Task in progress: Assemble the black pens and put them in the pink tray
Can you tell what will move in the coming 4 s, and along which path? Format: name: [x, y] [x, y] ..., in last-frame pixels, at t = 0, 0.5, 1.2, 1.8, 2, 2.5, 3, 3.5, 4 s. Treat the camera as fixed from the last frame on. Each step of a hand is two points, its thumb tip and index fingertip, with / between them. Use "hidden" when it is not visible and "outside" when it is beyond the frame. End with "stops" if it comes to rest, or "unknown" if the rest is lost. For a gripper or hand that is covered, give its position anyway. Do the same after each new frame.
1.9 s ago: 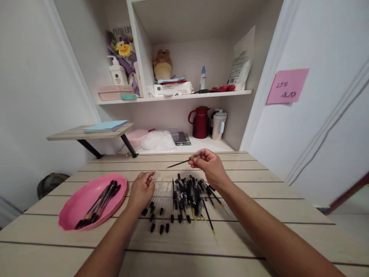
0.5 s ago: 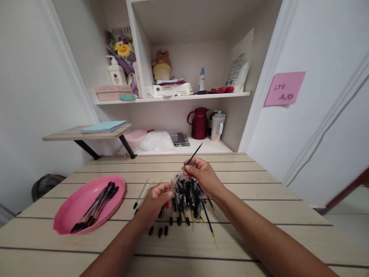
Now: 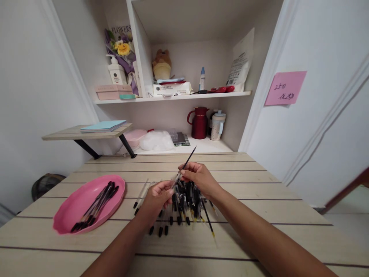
clear pen barrel with black end: [173, 184] [170, 185] [167, 185] [169, 189] [171, 189] [172, 189] [175, 190] [179, 193] [179, 194]
black ink refill: [185, 165] [171, 180] [167, 180] [170, 183] [173, 183] [174, 185] [177, 186] [181, 190] [181, 190]
black pen grip: hidden hidden hidden hidden hidden hidden [204, 175] [192, 176] [185, 183]
left hand: [174, 191]/[175, 183] [172, 189]/[174, 182] [169, 187]/[172, 179] [170, 188]/[175, 182] [172, 190]/[177, 184] [173, 192]/[178, 184] [175, 194]/[180, 189] [178, 198]/[184, 194] [180, 198]/[185, 194]
right hand: [182, 172]/[180, 170] [195, 160]/[193, 160] [211, 181]/[210, 181] [215, 185]/[212, 185] [211, 182]/[209, 183] [213, 188]/[213, 190] [206, 178]/[205, 179] [195, 177]/[193, 173] [188, 181]/[186, 171]

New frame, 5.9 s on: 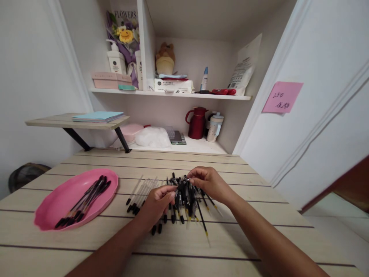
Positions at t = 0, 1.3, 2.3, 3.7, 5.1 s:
clear pen barrel with black end: [174, 191] [174, 191] [174, 191] [167, 190] [168, 189]
black pen grip: [182, 184] [181, 186] [180, 186] [173, 178] [170, 177]
silver pen tip: [189, 179] [184, 182] [183, 183] [177, 172] [171, 169]
right hand: [191, 181]/[188, 181] [185, 183]/[184, 181] [184, 183]/[186, 183] [207, 188]/[207, 190] [210, 190]/[208, 193]

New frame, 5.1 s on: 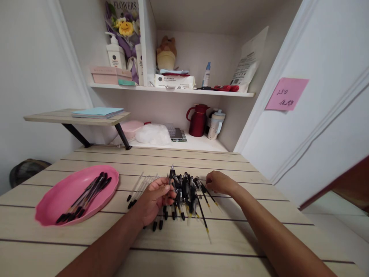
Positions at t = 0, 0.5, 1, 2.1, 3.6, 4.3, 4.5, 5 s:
clear pen barrel with black end: [169, 186] [169, 187] [169, 187] [163, 186] [171, 188] [173, 190] [173, 190] [131, 166]
black pen grip: [171, 174] [172, 174] [172, 174] [164, 170] [178, 181] hidden hidden hidden
silver pen tip: [172, 166] [173, 167] [173, 167] [165, 163] hidden hidden hidden hidden
clear and black pen cap: hidden hidden hidden hidden [187, 175] [185, 179] [184, 180] [147, 156]
left hand: [171, 187]/[172, 182] [171, 188]/[172, 183] [171, 187]/[173, 183] [166, 184]/[165, 178] [172, 191]/[175, 186] [175, 194]/[177, 188] [175, 193]/[176, 188] [132, 171]/[135, 165]
right hand: [210, 188]/[209, 190] [210, 190]/[209, 189] [209, 188]/[209, 188] [197, 182]/[189, 177] [191, 177]/[184, 173] [181, 183]/[180, 180] [180, 184]/[179, 180] [195, 168]/[190, 170]

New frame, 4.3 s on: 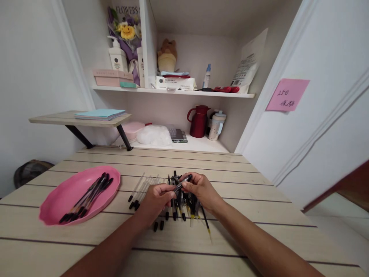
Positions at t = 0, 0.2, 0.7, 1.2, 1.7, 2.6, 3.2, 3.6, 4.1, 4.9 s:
clear pen barrel with black end: [174, 190] [174, 190] [133, 166] [86, 201] [88, 195] stops
clear and black pen cap: [186, 180] [185, 180] [148, 157] hidden hidden hidden hidden hidden hidden hidden
clear pen barrel with black end: hidden hidden hidden hidden hidden [152, 174] [166, 178] [177, 185] [180, 185] [174, 189]
black ink refill: hidden hidden hidden hidden hidden [209, 190] [212, 184] [207, 162] [199, 166] [176, 183]
left hand: [175, 194]/[177, 188] [175, 193]/[177, 189] [134, 172]/[137, 166] [92, 181]/[91, 187] [147, 186]/[149, 180] [149, 181]/[151, 171] [166, 185]/[165, 176] [175, 193]/[177, 187] stops
right hand: [182, 184]/[180, 181] [181, 185]/[179, 181] [195, 169]/[191, 171] [196, 167]/[194, 172] [201, 172]/[202, 176] [213, 190]/[214, 193] [218, 189]/[216, 191] [202, 167]/[202, 165] [199, 166]/[199, 165] [201, 166]/[199, 165]

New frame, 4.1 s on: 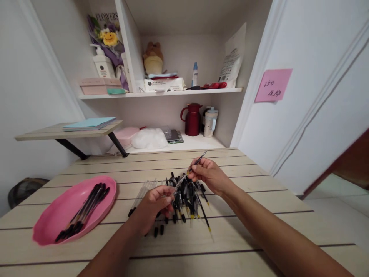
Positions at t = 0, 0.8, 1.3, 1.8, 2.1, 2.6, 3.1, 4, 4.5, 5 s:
clear pen barrel with black end: [176, 188] [170, 193] [169, 194] [168, 193] [170, 191] stops
black ink refill: [193, 166] [172, 186] [169, 188] [168, 187] [172, 186] stops
right hand: [193, 166]/[193, 165] [196, 165]/[194, 165] [197, 173]/[195, 175] [192, 176]/[191, 176] [184, 168]/[182, 168] [184, 174]/[179, 173] [183, 176]/[178, 175] [180, 178]/[179, 176] [194, 171]/[193, 171] [206, 183]/[206, 186]

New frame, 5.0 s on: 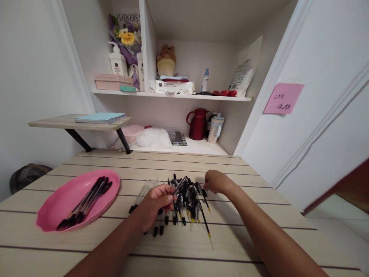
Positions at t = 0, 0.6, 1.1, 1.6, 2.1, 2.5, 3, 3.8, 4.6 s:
black pen grip: [205, 187] [199, 177] [188, 171] [184, 174] [177, 179] [175, 175] [178, 178] [182, 186] [185, 188]
left hand: [173, 197]/[175, 193] [174, 198]/[176, 193] [173, 197]/[175, 193] [173, 194]/[176, 189] [173, 191]/[174, 185] [171, 188]/[173, 182] [172, 191]/[175, 184] [175, 196]/[179, 189] [177, 198]/[181, 193]
right hand: [208, 188]/[208, 191] [199, 179]/[200, 181] [190, 170]/[190, 167] [184, 173]/[182, 171] [176, 180]/[179, 185] [188, 176]/[187, 177] [210, 187]/[208, 188] [192, 178]/[188, 171] [193, 184]/[185, 176]

